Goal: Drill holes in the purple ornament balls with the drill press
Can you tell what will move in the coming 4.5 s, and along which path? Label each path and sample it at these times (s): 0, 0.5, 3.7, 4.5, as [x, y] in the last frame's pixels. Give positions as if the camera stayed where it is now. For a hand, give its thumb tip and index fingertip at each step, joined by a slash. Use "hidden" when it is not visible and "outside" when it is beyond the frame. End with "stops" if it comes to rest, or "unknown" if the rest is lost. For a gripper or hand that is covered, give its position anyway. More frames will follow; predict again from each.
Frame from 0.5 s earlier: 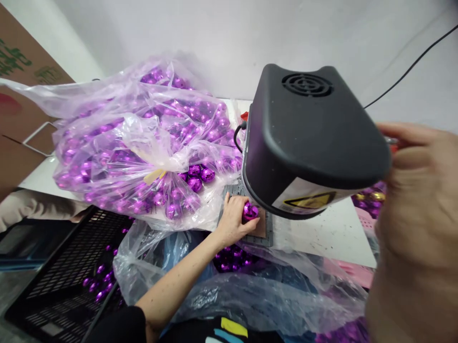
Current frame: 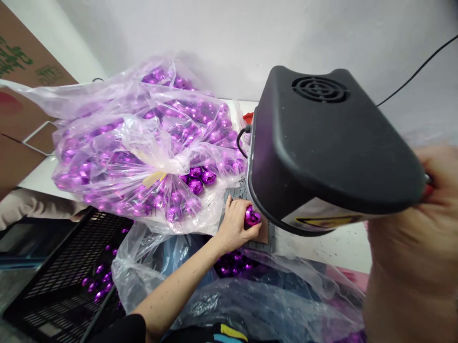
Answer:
purple ornament ball: [209, 177] [209, 177] [227, 223] [251, 218]
red-handled drill press lever: [427, 186] [375, 275] [402, 155] [407, 155]
left hand: [259, 226]/[257, 210] [259, 226]/[256, 209] [230, 227]/[234, 213] [256, 226]/[256, 209]
right hand: [364, 165]/[356, 168] [329, 241]/[316, 231] [356, 144]/[349, 153] [353, 146]/[353, 154]

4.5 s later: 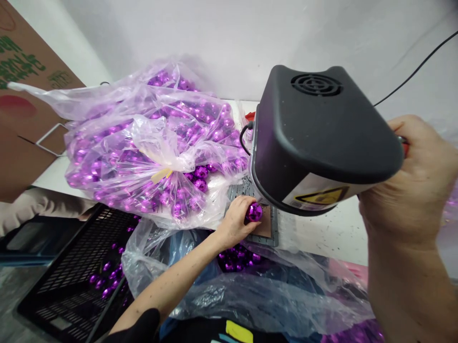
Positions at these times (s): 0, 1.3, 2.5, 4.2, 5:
red-handled drill press lever: [404, 147] [402, 146] [382, 234] [335, 253] [328, 251]
right hand: [349, 137]/[350, 145] [359, 131]/[354, 145] [337, 213]/[338, 213] [308, 233]/[309, 228] [301, 233]/[304, 229]

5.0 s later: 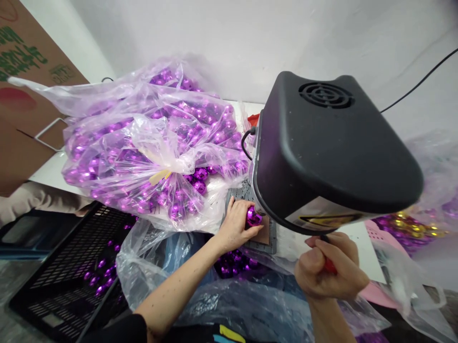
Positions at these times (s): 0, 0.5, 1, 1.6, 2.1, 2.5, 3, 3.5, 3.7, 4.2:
purple ornament ball: [253, 216] [254, 217] [255, 217] [232, 236] [222, 238] [255, 254] [293, 267] hidden hidden hidden
purple ornament ball: hidden hidden hidden hidden hidden hidden hidden [198, 179] [198, 179] [213, 203]
red-handled drill press lever: [328, 265] [307, 247] [367, 266] [414, 167] [409, 168] [405, 167] [399, 162] [404, 165] [401, 167] [406, 167]
left hand: [262, 226]/[259, 208] [262, 226]/[259, 208] [260, 226]/[260, 211] [242, 249]/[235, 220] [210, 226]/[230, 231] [241, 233]/[263, 247] [277, 243]/[295, 265] [228, 255]/[231, 247] [204, 194]/[206, 188] [218, 210]/[221, 186]
right hand: [300, 244]/[304, 240] [288, 238]/[295, 229] [331, 238]/[328, 230] [380, 145]/[366, 158] [374, 144]/[363, 158] [368, 144]/[364, 161] [372, 144]/[364, 162] [365, 145]/[354, 156] [364, 145]/[354, 157] [362, 149]/[356, 156]

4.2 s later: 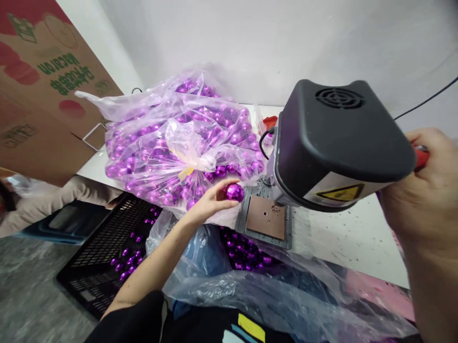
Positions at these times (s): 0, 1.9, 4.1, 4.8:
purple ornament ball: [234, 193] [271, 208] stops
left hand: [238, 201]/[240, 180] [276, 218]/[272, 203] [275, 222]/[277, 206] [276, 222]/[276, 205]

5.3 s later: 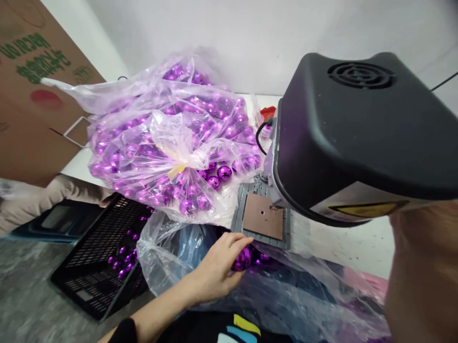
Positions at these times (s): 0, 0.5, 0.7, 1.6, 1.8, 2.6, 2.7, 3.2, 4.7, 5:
purple ornament ball: [224, 173] [225, 172] [227, 170] [262, 208] [267, 212] stops
red-handled drill press lever: hidden hidden outside outside outside outside outside [404, 259] [326, 242] [344, 230]
left hand: [243, 265]/[255, 235] [231, 176]/[224, 171] [231, 174]/[227, 167] [267, 214]/[264, 198] [269, 218]/[270, 203] [276, 221]/[271, 206] stops

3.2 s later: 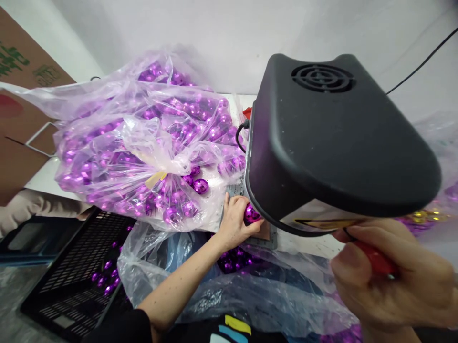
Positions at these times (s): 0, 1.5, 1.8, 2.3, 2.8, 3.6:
purple ornament ball: [253, 213] [253, 212] [251, 214] [215, 258] hidden hidden
purple ornament ball: [200, 187] [200, 187] [200, 187] [200, 187] [200, 179] [235, 228]
red-handled drill press lever: [376, 259] [308, 242] [324, 230] [359, 202] [425, 150] [420, 155]
left hand: [262, 222]/[256, 208] [263, 223]/[257, 205] [261, 221]/[254, 206] [225, 256]/[226, 231] [206, 182]/[206, 169] [235, 229]/[239, 216]
right hand: [332, 244]/[339, 233] [289, 228]/[287, 229] unknown

